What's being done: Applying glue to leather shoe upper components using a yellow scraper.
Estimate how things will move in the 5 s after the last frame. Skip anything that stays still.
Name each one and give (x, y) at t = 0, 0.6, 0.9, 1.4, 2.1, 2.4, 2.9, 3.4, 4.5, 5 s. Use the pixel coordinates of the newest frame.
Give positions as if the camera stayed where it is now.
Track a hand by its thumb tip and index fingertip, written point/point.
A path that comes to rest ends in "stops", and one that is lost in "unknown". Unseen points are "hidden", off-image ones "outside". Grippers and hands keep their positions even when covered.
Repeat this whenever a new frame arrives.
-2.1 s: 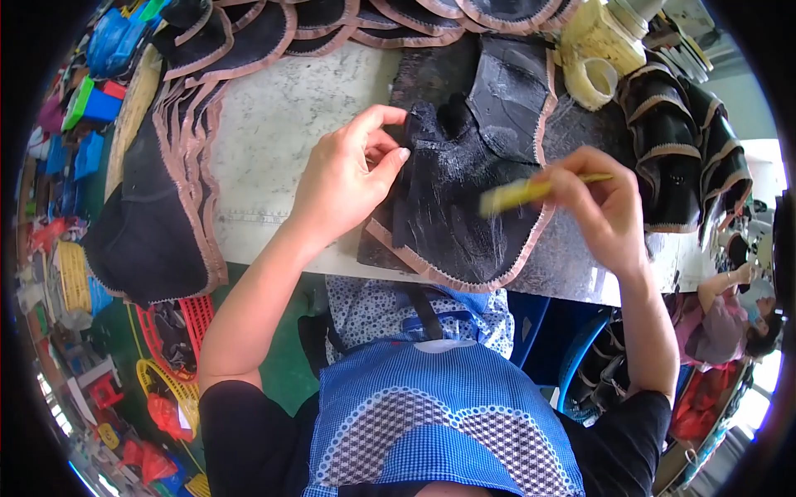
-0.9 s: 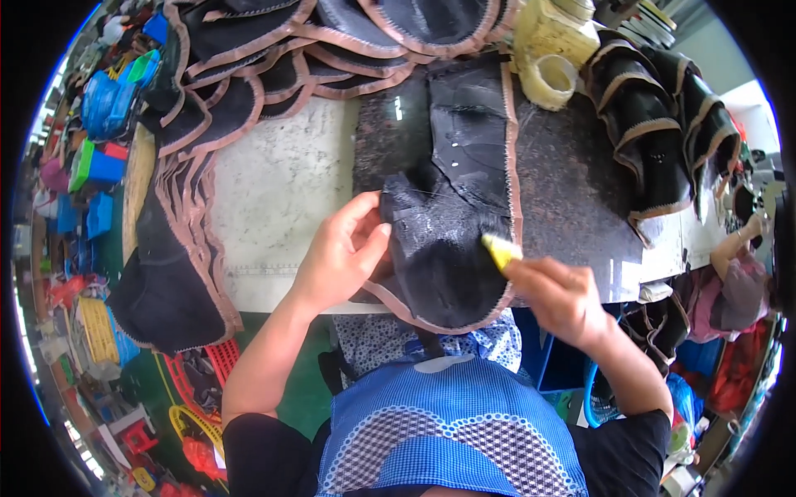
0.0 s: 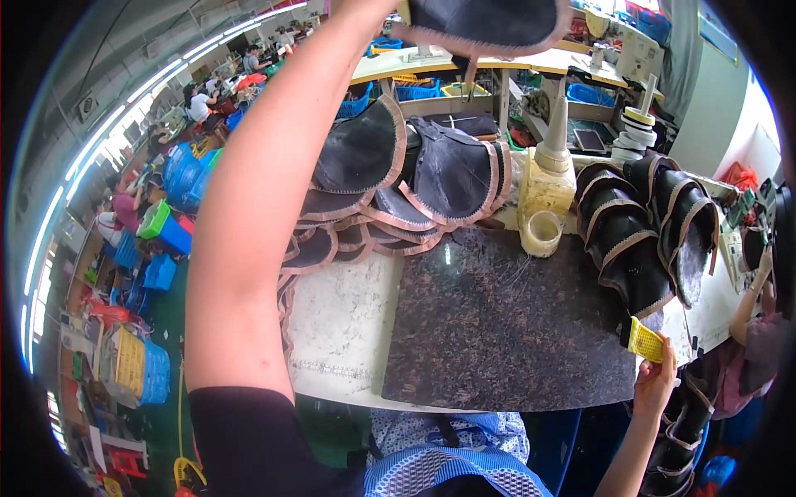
yellow glue scraper: (644, 340) (611, 333) (612, 355) (621, 347) (552, 206) (566, 209) (585, 235) (656, 278) (472, 312) (517, 341)
yellowish glue dispenser bottle: (547, 186) (547, 186) (549, 187) (553, 173) stops
black leather upper with tan trim: (483, 22) (421, 158) stops
black leather upper with tan trim: (245, 336) (245, 336) (245, 336) (245, 336) (245, 336) (245, 336) (248, 353) (235, 331) (455, 366) (463, 363)
left hand: outside (479, 129)/(481, 89) (543, 201)/(538, 140) (547, 180)/(544, 121) (486, 266)/(506, 226) (359, 391)/(364, 358) (237, 305)/(220, 301) (202, 295)/(191, 286) (435, 355)/(440, 331) (434, 353)/(442, 326)
right hand: (673, 343)/(661, 332) (642, 325)/(624, 324) (643, 345)/(628, 343) (652, 338)/(636, 335) (556, 220)/(552, 206) (579, 193)/(576, 200) (605, 234)/(592, 228) (671, 273)/(662, 256) (480, 301)/(482, 302) (517, 343)/(518, 333)

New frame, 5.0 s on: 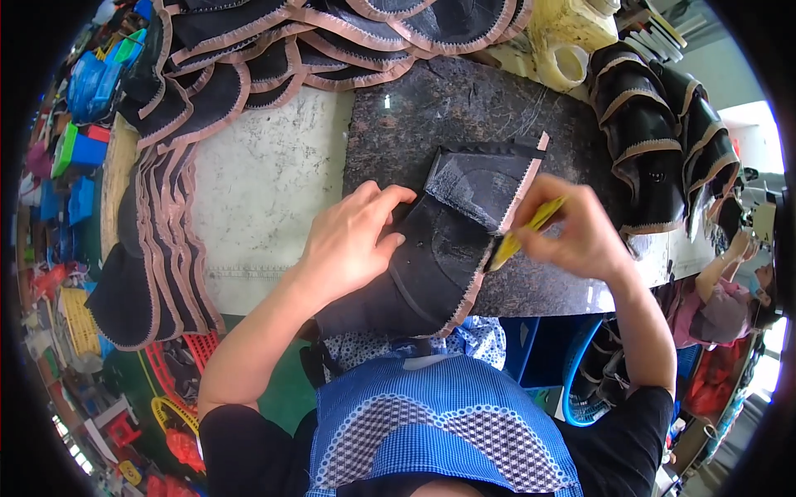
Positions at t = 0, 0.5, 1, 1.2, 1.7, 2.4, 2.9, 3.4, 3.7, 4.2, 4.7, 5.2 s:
yellow glue scraper: (525, 231) (501, 156) (538, 157) (618, 93) (578, 75) (454, 249) (455, 246) (434, 276) (438, 276) (489, 232) (508, 196) (477, 228)
black leather upper with tan trim: (435, 248) (433, 251) (433, 242) (438, 201) (428, 205) (446, 212) (448, 197) (448, 199) (447, 195) (439, 210) stops
left hand: (396, 237)/(408, 197) (394, 243)/(385, 230) (392, 242)/(384, 232) (400, 170)/(390, 160) (265, 206)/(266, 212) (373, 213)/(373, 237) (391, 279)/(396, 262) (389, 277)/(390, 259) (391, 276)/(390, 254) (380, 272)/(379, 248) (377, 261)/(372, 241) (371, 272)/(373, 229)
right hand: (525, 235)/(526, 219) (530, 128)/(510, 130) (576, 135)/(558, 137) (635, 96)/(624, 79) (597, 67)/(587, 69) (490, 268)/(474, 254) (460, 267)/(470, 243) (439, 303)/(446, 275) (447, 302)/(455, 273) (486, 228)/(492, 214) (514, 201)/(519, 185) (510, 194)/(482, 202)

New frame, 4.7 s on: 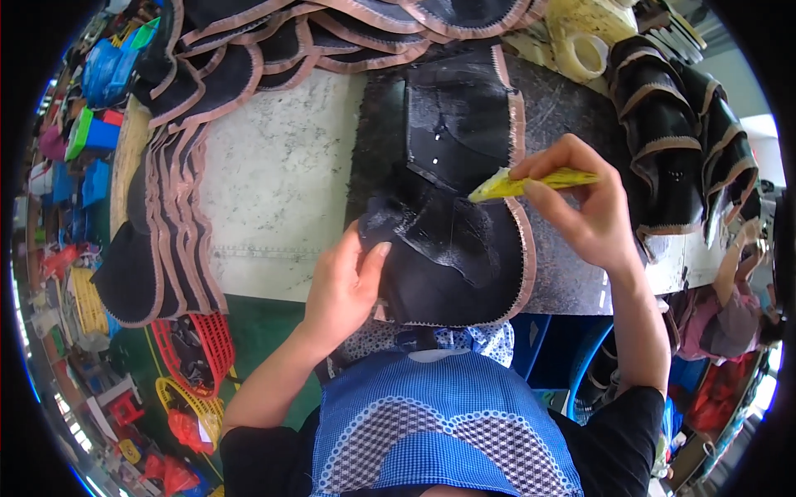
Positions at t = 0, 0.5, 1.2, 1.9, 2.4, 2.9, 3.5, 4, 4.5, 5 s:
yellow glue scraper: (522, 184) (488, 216) (509, 235) (598, 68) (432, 200) (445, 272) (489, 278) (625, 222) (655, 194) (666, 204)
black leather upper with tan trim: (458, 193) (453, 198) (467, 189) (445, 179) (445, 177) (436, 178) (452, 183) (433, 179) hidden outside
left hand: (385, 247)/(381, 226) (379, 259)/(382, 215) (384, 233)/(389, 194) (348, 219)/(350, 173) (364, 192)/(361, 159) (366, 175)/(368, 144) (371, 171)/(375, 139) (372, 125)/(384, 74) unknown
right hand: (528, 189)/(534, 174) (524, 181)/(495, 189) (515, 247)/(519, 231) (616, 57)/(606, 62) (439, 175)/(443, 189) (432, 267)/(451, 256) (509, 251)/(515, 250) (659, 229)/(638, 225) (680, 199)/(667, 183) (693, 209)/(671, 194)

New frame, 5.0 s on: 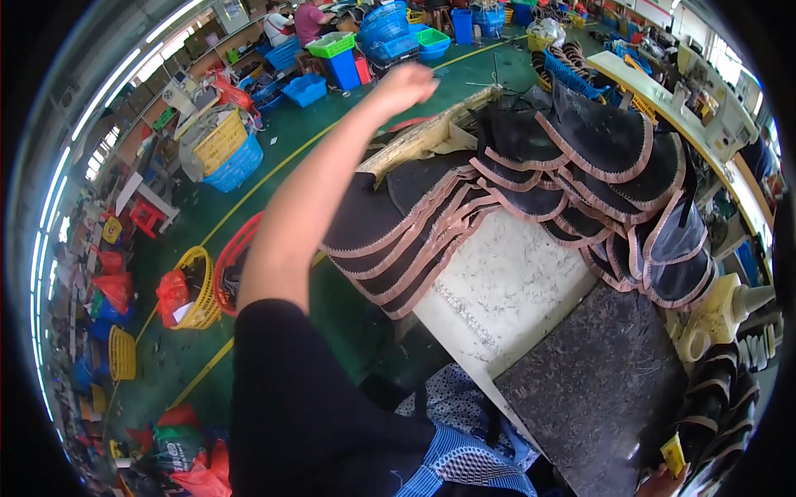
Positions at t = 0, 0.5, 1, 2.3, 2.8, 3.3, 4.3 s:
yellow glue scraper: (673, 455) (686, 410) (696, 352) (601, 355) (643, 333) (628, 335) (665, 387)
black leather upper with tan trim: (373, 214) (369, 188) (580, 340) (562, 373) (566, 371) (563, 371) (559, 367)
left hand: (439, 91)/(429, 87) (365, 172)/(360, 147) (518, 326)/(541, 291) (552, 349)/(550, 343) (551, 351)/(548, 343) (552, 350)/(550, 342) (500, 330)/(485, 340)
right hand: (687, 463)/(680, 450) (705, 415)/(699, 407) (707, 349)/(702, 347) (605, 352)/(608, 351) (659, 319)/(650, 328) (648, 321)/(637, 327) (687, 376)/(672, 373)

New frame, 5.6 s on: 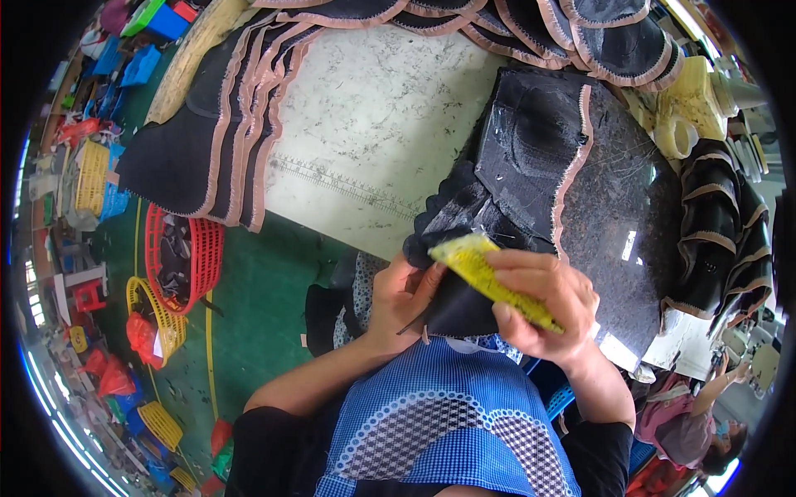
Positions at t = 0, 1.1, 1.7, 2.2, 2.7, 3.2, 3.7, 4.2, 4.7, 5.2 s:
yellow glue scraper: (488, 277) (543, 170) (494, 231) (521, 213) (580, 277) (695, 153) (623, 206) (520, 189) (553, 297) (566, 276)
black leather upper with tan trim: (510, 205) (508, 213) (509, 202) (509, 212) (523, 196) (529, 192) (526, 192) (532, 176) (529, 184) (537, 171)
left hand: (441, 266)/(442, 244) (444, 261)/(444, 238) (449, 258)/(453, 232) (449, 256)/(453, 236) (467, 215)/(471, 195) (451, 209)/(453, 192) (451, 199)/(447, 179) (464, 174)/(464, 160) (466, 164)/(472, 145) (497, 175)/(496, 150)
right hand: (496, 303)/(508, 275) (556, 149)/(558, 163) (508, 222)/(510, 217) (531, 213)/(534, 207) (595, 278)/(597, 277) (707, 150)/(701, 149) (663, 178)/(631, 183) (541, 179)/(533, 192) (552, 285)/(561, 287) (594, 282)/(586, 282)

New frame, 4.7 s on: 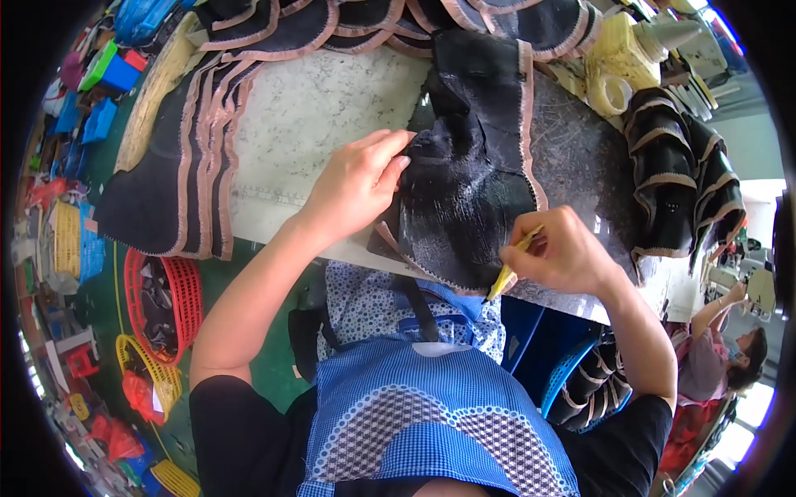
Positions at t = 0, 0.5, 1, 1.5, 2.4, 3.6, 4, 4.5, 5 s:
yellow glue scraper: (514, 265) (522, 243) (643, 226) (634, 241) (643, 203) (499, 137) (515, 139) (510, 142) (523, 109)
black leather upper with tan trim: (473, 168) (476, 154) hidden outside outside hidden hidden hidden hidden
black leather upper with tan trim: (147, 186) (147, 186) (147, 186) (147, 186) (135, 164) (446, 206) (447, 205) (455, 202) (461, 198)
left hand: (403, 158)/(406, 140) (431, 160)/(426, 139) unknown
right hand: (509, 252)/(519, 254) (551, 241)/(545, 244) (671, 240)/(658, 228) (664, 247)/(651, 240) (673, 197)/(658, 188) (519, 119)/(503, 125) (505, 127)/(520, 129) (509, 141)/(517, 140) (542, 83)/(529, 97)

